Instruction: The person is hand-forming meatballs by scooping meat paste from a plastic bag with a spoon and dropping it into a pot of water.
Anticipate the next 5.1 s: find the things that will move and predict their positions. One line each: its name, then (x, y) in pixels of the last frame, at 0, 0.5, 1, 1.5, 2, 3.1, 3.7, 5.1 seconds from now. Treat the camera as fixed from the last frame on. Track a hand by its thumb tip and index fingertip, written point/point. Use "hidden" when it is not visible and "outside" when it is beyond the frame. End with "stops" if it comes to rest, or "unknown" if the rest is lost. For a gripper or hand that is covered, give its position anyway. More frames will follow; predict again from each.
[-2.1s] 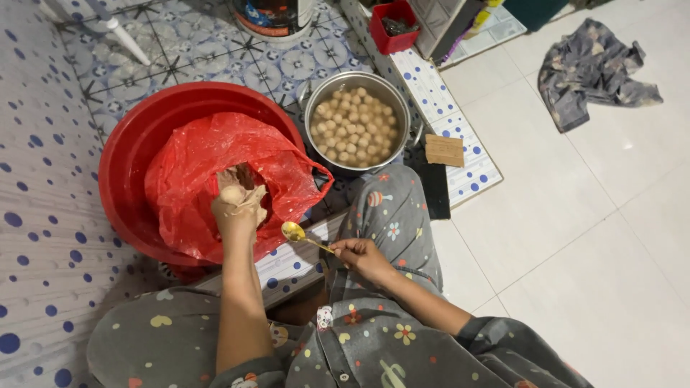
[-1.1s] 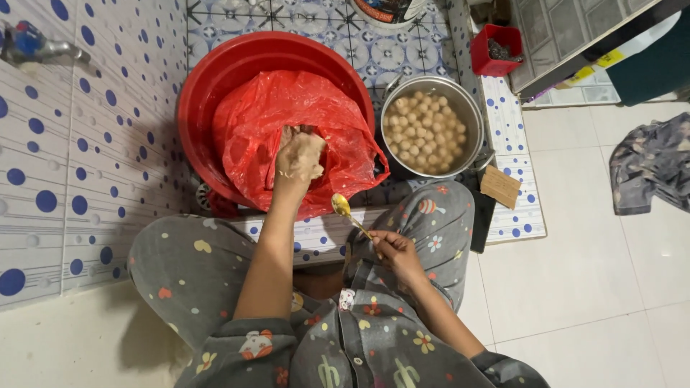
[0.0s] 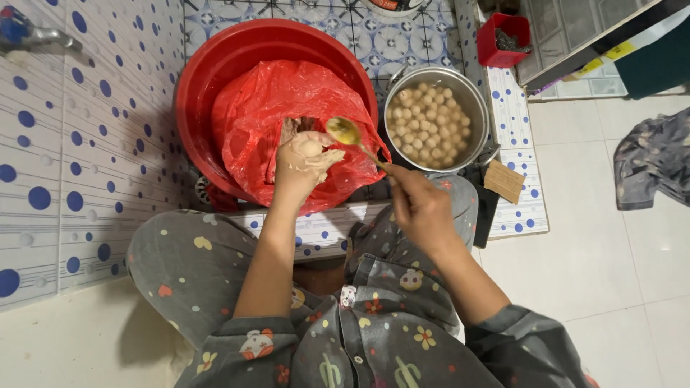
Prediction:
gold spoon: (363, 150) (336, 155) (378, 154) (411, 122) (407, 124) (358, 183) (364, 172) (393, 160)
handful of meat paste: (310, 156) (309, 163) (308, 161) (305, 159) (305, 159) (334, 159) (305, 150) (326, 153)
raw meatball: (310, 144) (308, 148) (364, 140) (399, 115) hidden hidden hidden hidden
left hand: (323, 144)/(323, 140) (329, 153)/(320, 156) (320, 164)/(317, 163) (317, 162)/(312, 161) (319, 161)/(314, 161) (346, 158)/(352, 151) (313, 132)/(310, 135) (347, 146)/(344, 143)
right hand: (397, 179)/(387, 167) (367, 179)/(356, 170) (401, 174)/(395, 170) (422, 137)/(418, 131) (417, 139)/(413, 133) (380, 190)/(372, 187) (387, 192)/(381, 186) (403, 183)/(399, 176)

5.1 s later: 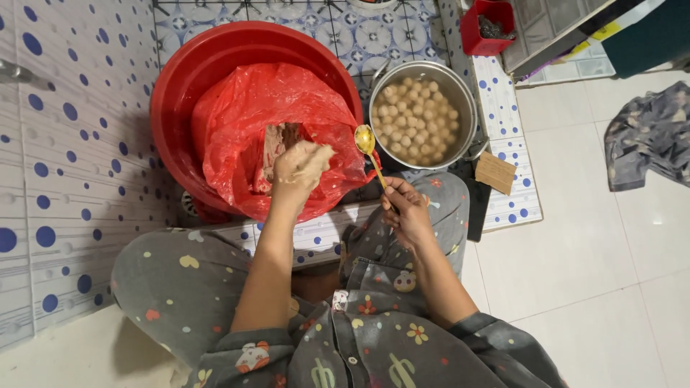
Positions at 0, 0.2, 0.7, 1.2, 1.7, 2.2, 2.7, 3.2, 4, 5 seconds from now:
gold spoon: (375, 164) (372, 164) (367, 162) (338, 162) (344, 186) (458, 128) (431, 130) stops
handful of meat paste: (305, 163) (308, 163) (305, 163) (306, 176) (302, 178) (297, 175) (284, 154) (285, 157) (291, 164) hidden
raw meatball: hidden hidden hidden (306, 163) (325, 172) (448, 117) hidden hidden hidden hidden
left hand: (326, 154)/(323, 151) (340, 163)/(326, 155) (329, 150)/(323, 153) (334, 167)/(321, 170) (318, 185)/(313, 177) (309, 176)/(304, 176) (300, 161)/(295, 165) (301, 159)/(293, 151) (305, 169)/(313, 170) (295, 153)/(293, 148)
right hand: (387, 187)/(383, 180) (385, 188)/(381, 181) (385, 190)/(379, 182) (368, 184)/(358, 175) (372, 197)/(365, 193) (467, 145)/(464, 139) (439, 152)/(438, 145) (433, 150)/(431, 144) stops

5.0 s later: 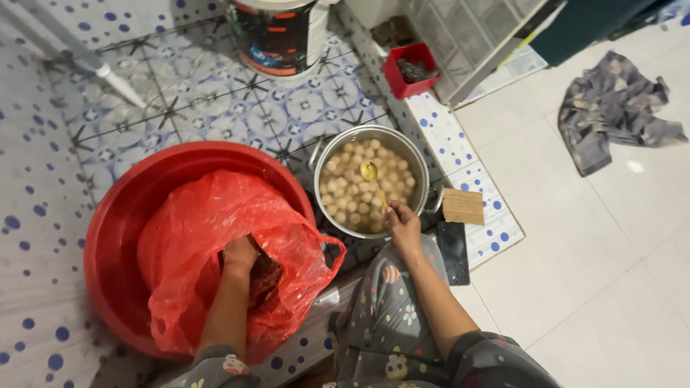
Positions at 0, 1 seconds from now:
gold spoon: (378, 188) (404, 186)
left hand: (259, 239)/(255, 234) (221, 267)/(209, 264)
right hand: (389, 208)/(386, 203) (406, 204)/(403, 197)

